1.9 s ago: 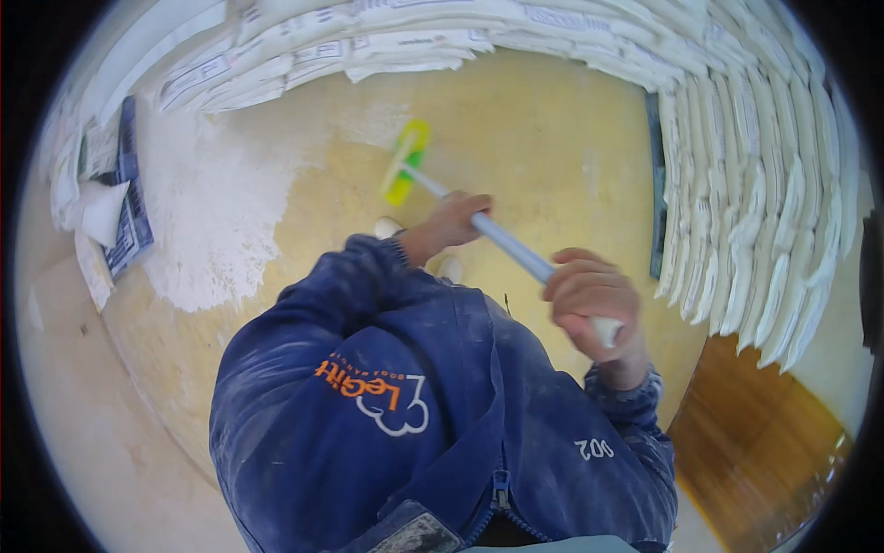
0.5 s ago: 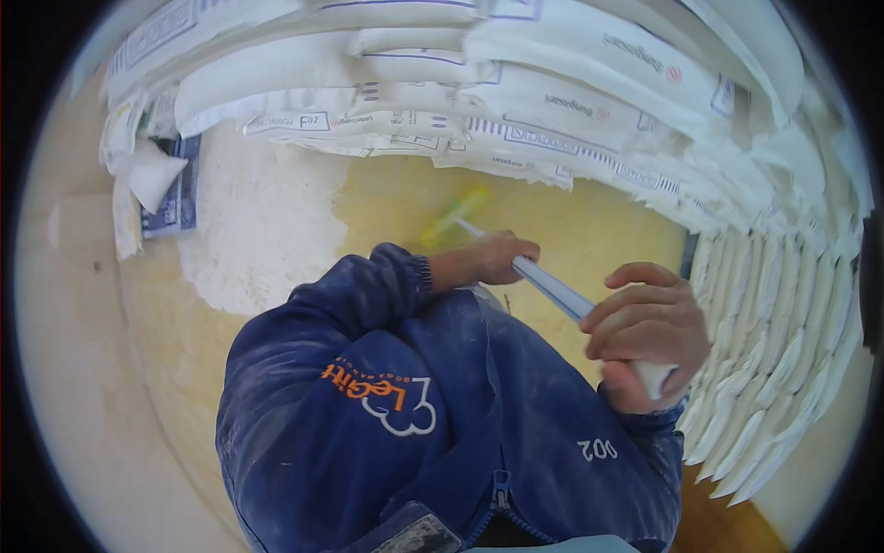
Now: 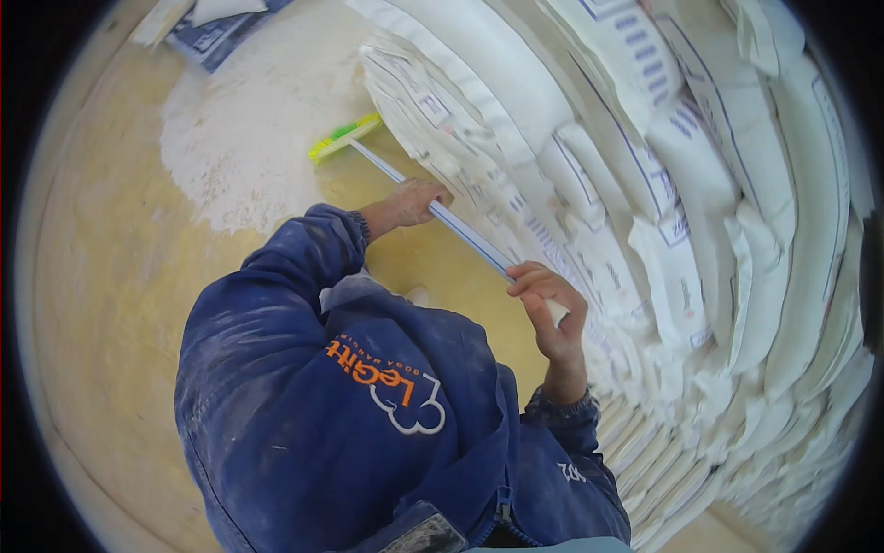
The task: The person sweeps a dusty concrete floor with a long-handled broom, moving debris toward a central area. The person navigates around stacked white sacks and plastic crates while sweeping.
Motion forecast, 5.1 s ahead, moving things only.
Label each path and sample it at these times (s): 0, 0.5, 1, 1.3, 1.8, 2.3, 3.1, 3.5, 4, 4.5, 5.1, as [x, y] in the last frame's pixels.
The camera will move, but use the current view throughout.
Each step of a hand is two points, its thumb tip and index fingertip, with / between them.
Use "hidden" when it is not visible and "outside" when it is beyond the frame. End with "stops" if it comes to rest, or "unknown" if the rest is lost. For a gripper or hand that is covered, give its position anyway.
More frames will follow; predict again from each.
long-handled broom with yellow-green head: [439, 210] [292, 310] [259, 173] [224, 106] [182, 158] [187, 58] [93, 180] [131, 98] [95, 90] [130, 37] hidden
left hand: [441, 213]/[441, 205] [312, 288]/[308, 280] [302, 159]/[299, 157] [276, 107]/[268, 101] [204, 181]/[202, 169] [242, 62]/[241, 52] [128, 184]/[125, 175] [175, 95]/[173, 90] [121, 112]/[119, 101] [172, 44]/[171, 37] [101, 76]/[100, 66]
right hand: [528, 303]/[525, 303] [389, 317]/[397, 303] [238, 240]/[237, 224] [175, 200]/[178, 181] [177, 112]/[184, 106] [141, 52]/[139, 39] [72, 152]/[73, 150] [79, 151]/[83, 142] unknown

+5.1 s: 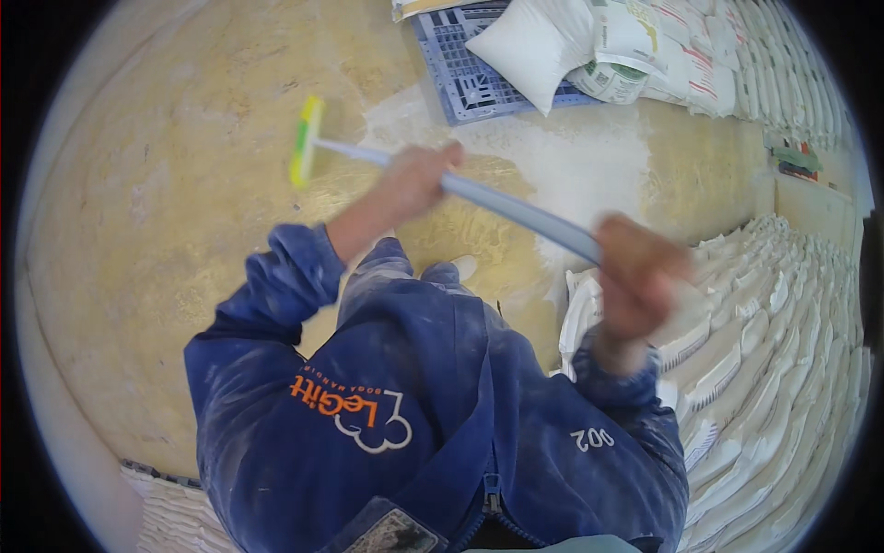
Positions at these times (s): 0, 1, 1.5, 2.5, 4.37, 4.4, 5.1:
long-handled broom with yellow-green head: [453, 184] [535, 220] [493, 242] [636, 195] [682, 297] [686, 295] [694, 295]
left hand: [452, 183]/[462, 164] [532, 232]/[534, 231] [497, 240]/[490, 235] [612, 205]/[615, 204] [636, 278]/[638, 280] [641, 275]/[642, 277] [648, 285]/[649, 284]
right hand: [641, 286]/[621, 291] [586, 321]/[604, 328] [699, 436]/[687, 416] [664, 247]/[670, 247] [718, 333]/[714, 339] [723, 330]/[719, 336] [741, 309]/[742, 312]

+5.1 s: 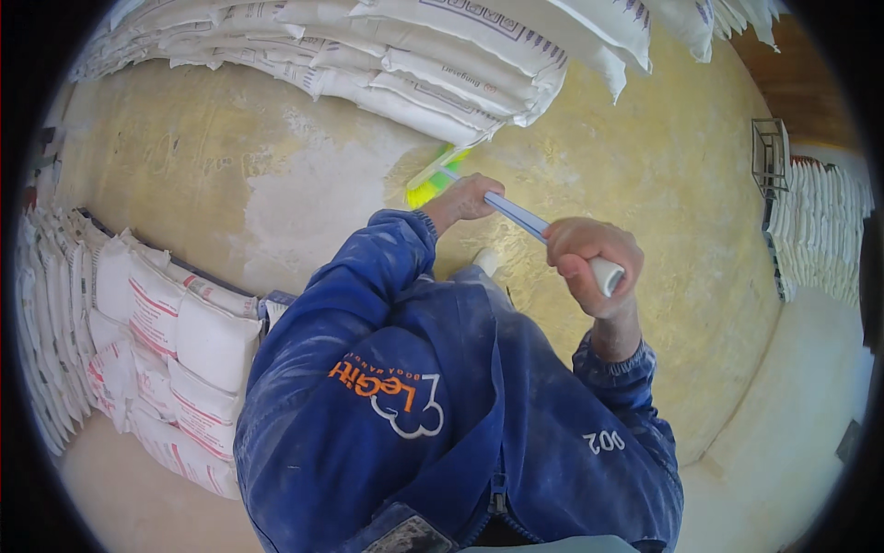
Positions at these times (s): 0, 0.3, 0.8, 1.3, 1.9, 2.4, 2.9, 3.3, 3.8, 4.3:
long-handled broom with yellow-green head: [495, 200] [423, 204] [384, 178] [296, 84] [361, 121] [349, 185] [286, 273] [289, 307] [277, 301] [244, 299]
left hand: [498, 203]/[495, 202] [437, 200]/[435, 199] [435, 176]/[432, 174] [310, 93]/[300, 84] [406, 137]/[395, 139] [416, 161]/[402, 155] [357, 231]/[342, 216] [328, 252]/[309, 250] [301, 247]/[293, 251] [267, 258]/[261, 261]
right hand: [556, 257]/[568, 262] [495, 267]/[506, 269] [388, 206]/[405, 207] [330, 64]/[325, 57] [382, 78]/[390, 78] [355, 296]/[350, 258] [192, 266]/[158, 210] [240, 340]/[236, 341] [231, 316]/[230, 313] [182, 275]/[178, 280]

